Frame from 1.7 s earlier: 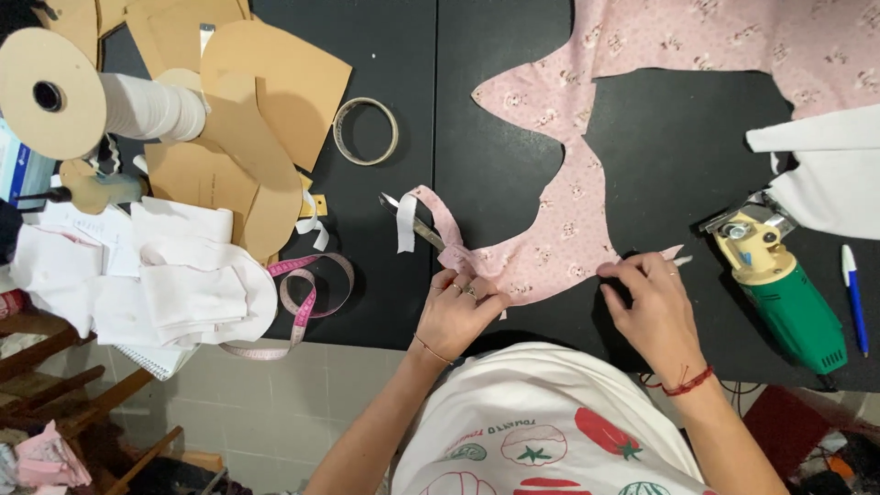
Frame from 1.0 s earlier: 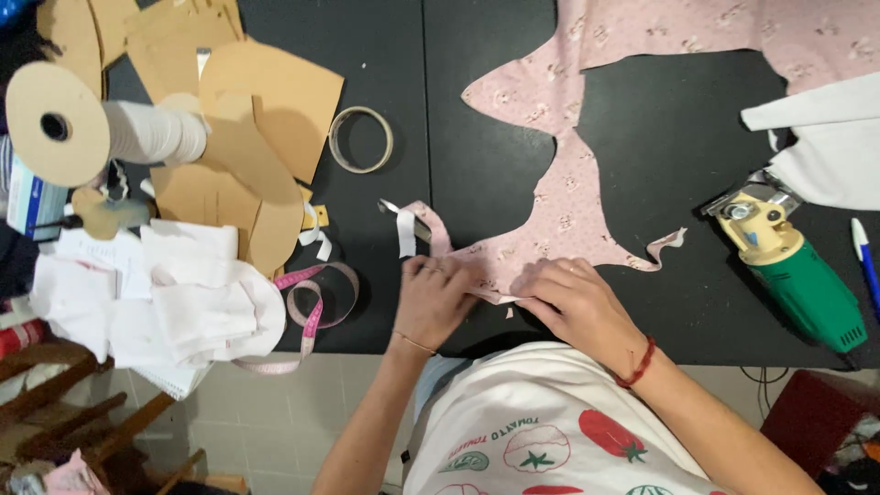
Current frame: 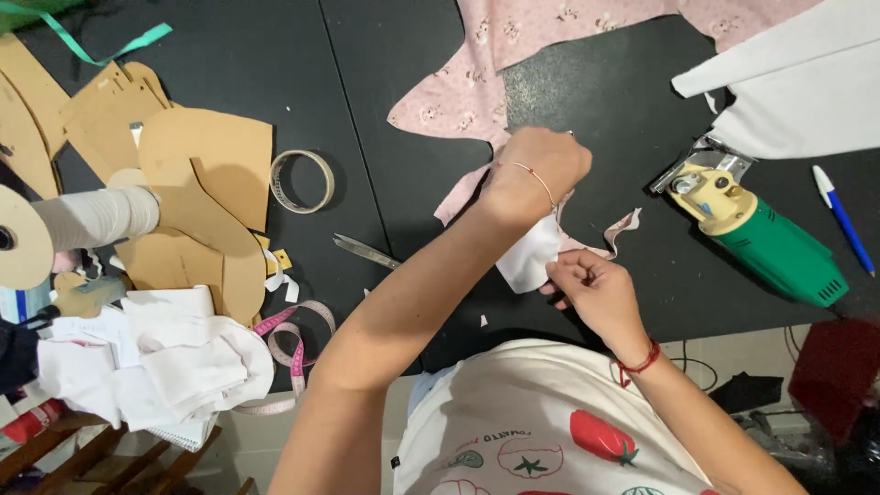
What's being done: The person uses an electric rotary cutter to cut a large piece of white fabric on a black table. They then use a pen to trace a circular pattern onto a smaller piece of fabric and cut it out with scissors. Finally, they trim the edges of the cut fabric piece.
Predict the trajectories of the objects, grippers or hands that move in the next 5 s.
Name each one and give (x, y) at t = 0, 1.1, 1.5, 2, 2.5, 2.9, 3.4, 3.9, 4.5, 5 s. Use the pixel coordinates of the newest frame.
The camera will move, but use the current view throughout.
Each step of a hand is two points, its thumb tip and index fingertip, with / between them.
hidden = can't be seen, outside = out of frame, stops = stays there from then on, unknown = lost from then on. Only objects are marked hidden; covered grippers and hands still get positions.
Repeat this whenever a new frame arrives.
pink floral fabric piece with white reverse: (533, 247) (505, 233) (517, 237) (521, 221) (510, 223) (514, 216) (516, 214) (511, 206) (503, 205) (507, 213)
blue and white pen: (842, 217) (842, 217) (842, 217) (842, 217) (842, 217) (842, 217) (842, 217) (842, 217) (874, 215) (532, 239)
left hand: (554, 177)/(556, 184) (436, 292)/(474, 260) (475, 243)/(497, 235) (510, 191)/(515, 169) (487, 196)/(494, 176) (516, 162)/(517, 148) (510, 159)/(508, 144) (508, 273)/(467, 243) (561, 271)/(555, 237) (331, 310)/(320, 292)
right hand: (551, 268)/(549, 266) (478, 300)/(476, 296) (542, 267)/(542, 257) (559, 233)/(565, 228) (555, 238)/(559, 234) (552, 236)/(558, 235) (556, 231)/(562, 229) (786, 199)/(790, 191) (875, 214)/(864, 229) (516, 263)/(515, 249)

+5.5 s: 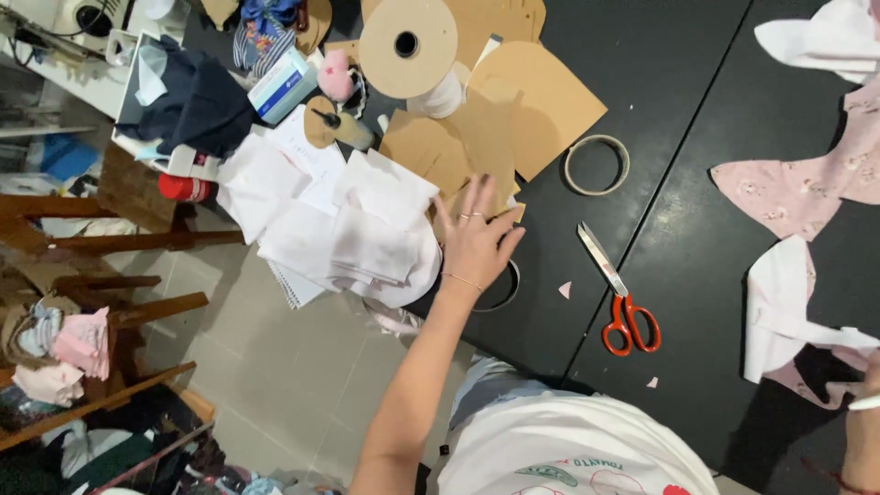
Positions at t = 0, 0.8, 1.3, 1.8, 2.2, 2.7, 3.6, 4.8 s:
pink floral fabric piece with white reverse: (784, 309) (784, 309) (784, 309) (784, 309) (784, 309) (784, 309) (784, 309) (762, 302)
blue and white pen: (866, 403) (534, 134) (634, 89) (499, 212) (482, 240) (458, 243) (855, 347) outside
small round cardboard template: hidden hidden hidden hidden (412, 269) (412, 269) (447, 264) (775, 404)
arch-shaped cardboard pattern: (539, 104) (536, 92) (629, 62) (604, 112) stops
curved cardboard pattern: (488, 148) (452, 139) (485, 134) (502, 166) stops
stack of white fabric pieces: (381, 227) (381, 227) (381, 227) (380, 219) (370, 226) (365, 218) stops
left hand: (525, 231)/(518, 207) (440, 212)/(437, 173) (449, 210)/(471, 181) (431, 238)/(389, 196) (359, 222)/(346, 199) (372, 238)/(369, 212) (451, 273)/(443, 267) (782, 386)/(770, 382)
right hand: outside/(856, 330) (545, 142)/(547, 157) (641, 115)/(639, 151) (524, 235)/(540, 249) (508, 254)/(518, 259) (486, 252)/(493, 250) (720, 316)/(733, 325) (877, 339)/outside

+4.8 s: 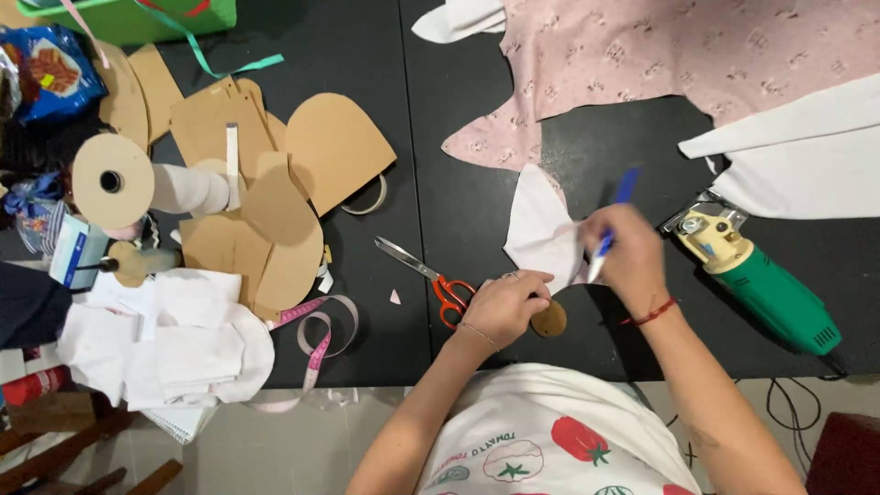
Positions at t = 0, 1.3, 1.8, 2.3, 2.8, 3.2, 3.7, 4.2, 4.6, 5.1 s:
pink floral fabric piece with white reverse: (543, 231) (539, 217) (543, 242) (551, 250) (546, 245) (545, 243) (543, 232) (537, 207) stops
blue and white pen: (613, 224) (583, 237) (632, 228) (637, 192) (645, 186) (631, 202) (603, 233) (594, 192) (582, 168) (580, 168)
small round cardboard template: (549, 319) (542, 257) (576, 238) (673, 161) stops
left hand: (546, 302)/(543, 302) (516, 231)/(504, 206) (541, 189)/(532, 180) (554, 239)/(549, 231) (554, 190)/(553, 176) (541, 182)/(543, 157) (550, 294)/(540, 278) (515, 200)/(503, 195) (507, 203)/(490, 174) (508, 208)/(493, 183)
right hand: (589, 227)/(599, 235) (544, 246)/(566, 244) (590, 226)/(617, 229) (617, 208)/(622, 202) (641, 215)/(631, 205) (589, 224)/(607, 219) (578, 260)/(585, 249) (556, 210)/(579, 203) (550, 182)/(568, 178) (548, 185)/(565, 179)

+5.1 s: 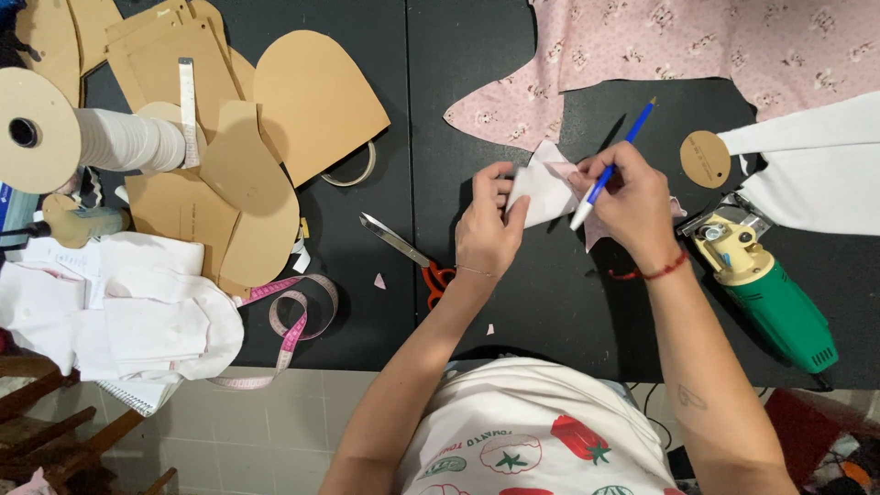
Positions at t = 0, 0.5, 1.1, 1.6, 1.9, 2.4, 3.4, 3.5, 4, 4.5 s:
pink floral fabric piece with white reverse: (543, 190) (560, 230) (549, 246) (543, 249) (547, 248) (537, 257) (557, 257) (563, 257) (566, 260) (572, 251)
blue and white pen: (612, 164) (645, 255) (635, 266) (648, 243) (649, 221) (633, 279) (647, 287) (641, 283) (629, 268) (643, 263)
left hand: (523, 202)/(508, 172) (549, 182)/(540, 154) (484, 279)/(478, 280) (487, 284)/(497, 275) (505, 302)/(507, 295) (459, 315)/(483, 319) (518, 278)/(497, 265) (549, 260)/(538, 236) (600, 213)/(592, 209) (582, 193)/(581, 192)
right hand: (572, 179)/(593, 175) (618, 275)/(624, 261) (619, 288)/(615, 274) (610, 264)/(622, 258) (636, 248)/(631, 241) (593, 301)/(623, 296) (599, 280)/(624, 291) (598, 276)/(613, 280) (583, 275)/(613, 275) (599, 263)/(626, 267)

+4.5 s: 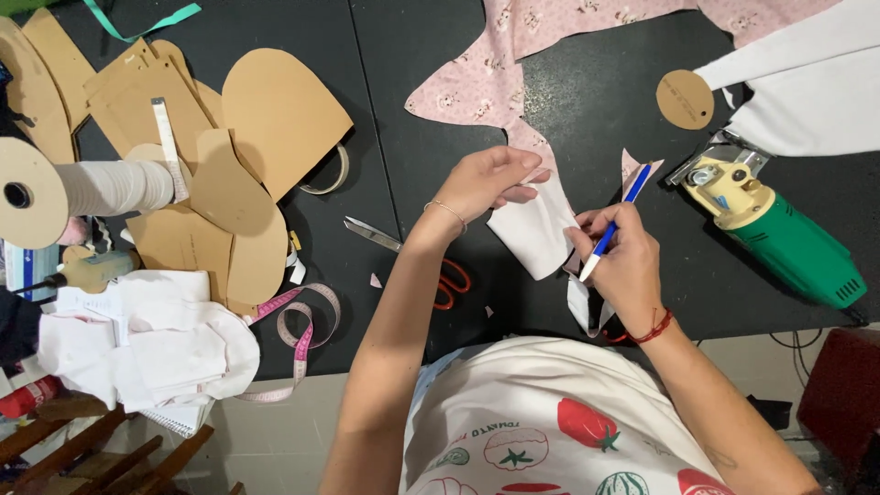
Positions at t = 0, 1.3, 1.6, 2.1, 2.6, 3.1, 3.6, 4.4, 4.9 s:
pink floral fabric piece with white reverse: (536, 223) (509, 209) (502, 199) (486, 230) stops
blue and white pen: (615, 223) (609, 197) (722, 112) (737, 76) (576, 210) (565, 202) (588, 205) (594, 268) (568, 261)
small round cardboard template: (685, 99) (685, 99) (677, 98) (686, 96) (546, 226) (538, 223) (541, 227) stops
left hand: (534, 163)/(538, 161) (499, 221)/(481, 212) (544, 223)/(541, 188) (541, 296)/(558, 282) (508, 244)/(510, 244) (516, 251)/(526, 250) (531, 256)/(540, 245) (534, 254)/(538, 251) (507, 217)/(531, 214)
right hand: (571, 231)/(598, 230) (564, 210)/(583, 204) (659, 133)/(674, 121) (697, 99)/(709, 94) (543, 233)/(551, 217) (547, 234)/(549, 219) (548, 211)/(553, 194) (570, 255)/(564, 248) (546, 254)/(538, 247)

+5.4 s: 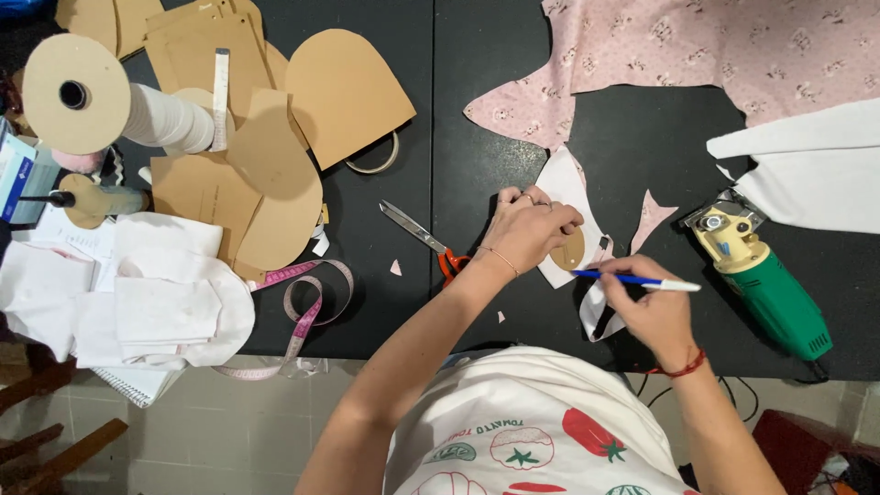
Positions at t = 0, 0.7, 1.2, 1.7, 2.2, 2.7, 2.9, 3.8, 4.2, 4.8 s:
blue and white pen: (634, 279) (670, 198) (677, 199) (682, 205) (681, 206) (678, 207) (680, 205) (619, 159) (617, 165) (630, 202)
small round cardboard template: (567, 245) (561, 209) (566, 189) (564, 187) (562, 186) (564, 187) (566, 191) (556, 181) stops
left hand: (562, 242)/(570, 225) (567, 196)/(559, 195) (574, 169)/(565, 158) (568, 169)/(561, 156) (568, 165)/(558, 156) (565, 143)/(565, 155) (571, 154)/(573, 163) (559, 216)/(571, 191) stops
right hand: (601, 273)/(599, 270) (651, 202)/(630, 209) (656, 198)/(637, 207) (672, 189)/(642, 207) (660, 193)/(637, 211) (659, 192)/(636, 211) (661, 188)/(644, 201) (593, 154)/(592, 153) (595, 160)/(593, 155) (607, 193)/(607, 185)

